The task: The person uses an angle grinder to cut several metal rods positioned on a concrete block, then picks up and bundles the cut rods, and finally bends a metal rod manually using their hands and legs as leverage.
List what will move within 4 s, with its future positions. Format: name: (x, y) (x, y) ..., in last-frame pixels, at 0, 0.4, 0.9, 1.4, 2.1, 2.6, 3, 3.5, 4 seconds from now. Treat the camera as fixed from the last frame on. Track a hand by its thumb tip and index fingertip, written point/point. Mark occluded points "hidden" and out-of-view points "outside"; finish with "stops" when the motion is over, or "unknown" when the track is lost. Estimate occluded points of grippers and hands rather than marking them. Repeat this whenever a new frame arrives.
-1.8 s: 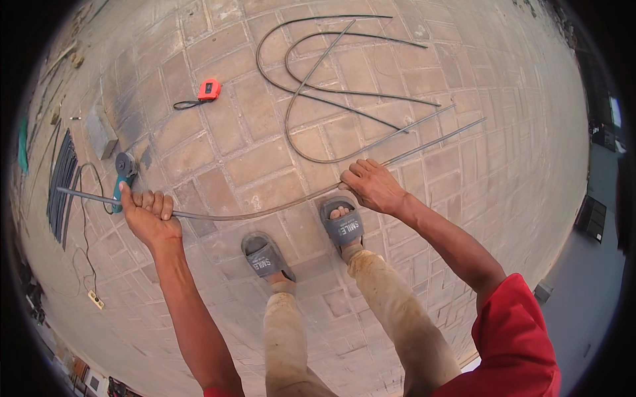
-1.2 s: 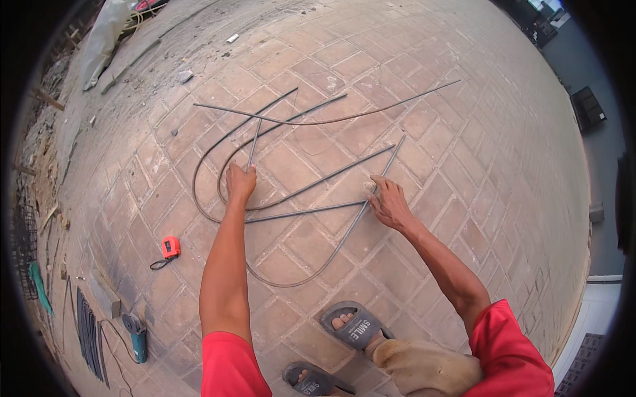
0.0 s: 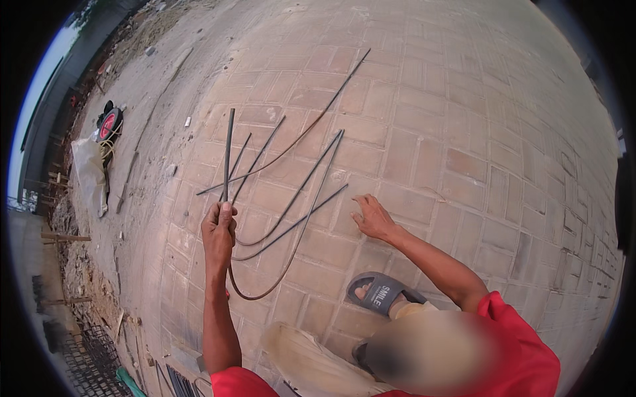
bent metal rod: (253, 298) (255, 289) (279, 335) (369, 305) (291, 358) (288, 368) (285, 373) (293, 391) (290, 374)
left hand: (225, 204)/(233, 215) (263, 211)/(259, 223) (250, 303)/(252, 307) (348, 259)/(344, 254) (305, 300)/(296, 301) (314, 316)/(305, 321) (293, 340)/(293, 348) (255, 388)/(249, 391) outside
right hand: (353, 216)/(355, 200) (332, 210)/(324, 192) (351, 257)/(345, 255) (382, 263)/(375, 258) (313, 303)/(283, 277) (296, 306)/(312, 319) (254, 372)/(287, 358) outside outside

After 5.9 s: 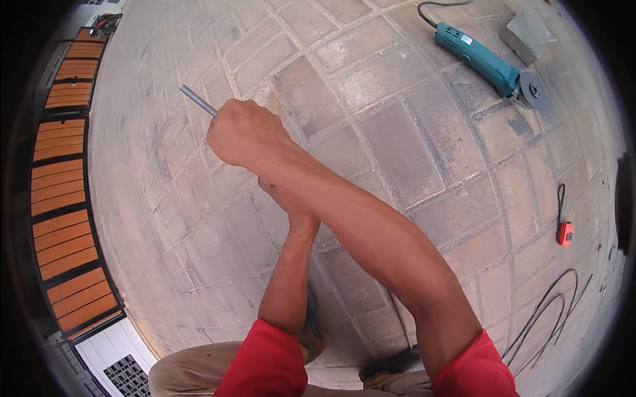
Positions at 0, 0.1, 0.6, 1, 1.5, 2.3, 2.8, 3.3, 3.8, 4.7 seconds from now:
bent metal rod: (391, 296) (380, 266) (374, 234) (392, 251) (486, 287) (523, 363) stops
U-shaped metal rod: (558, 295) (558, 295) (558, 295) (558, 295) (558, 295) (558, 295) (551, 298) (513, 369) (415, 307) (391, 301)
left hand: (295, 159)/(287, 156) (304, 140)/(303, 141) (309, 116)/(340, 115) (398, 19)/(409, 59) unknown
right hand: (231, 131)/(236, 138) (248, 116)/(252, 122) (234, 98)/(284, 71) (410, 316)/(431, 298) (478, 350)/(484, 345) (506, 374)/(515, 376) (512, 331)/(516, 332) (499, 393)/(503, 395) (455, 362)/(465, 362) outside/(441, 382)

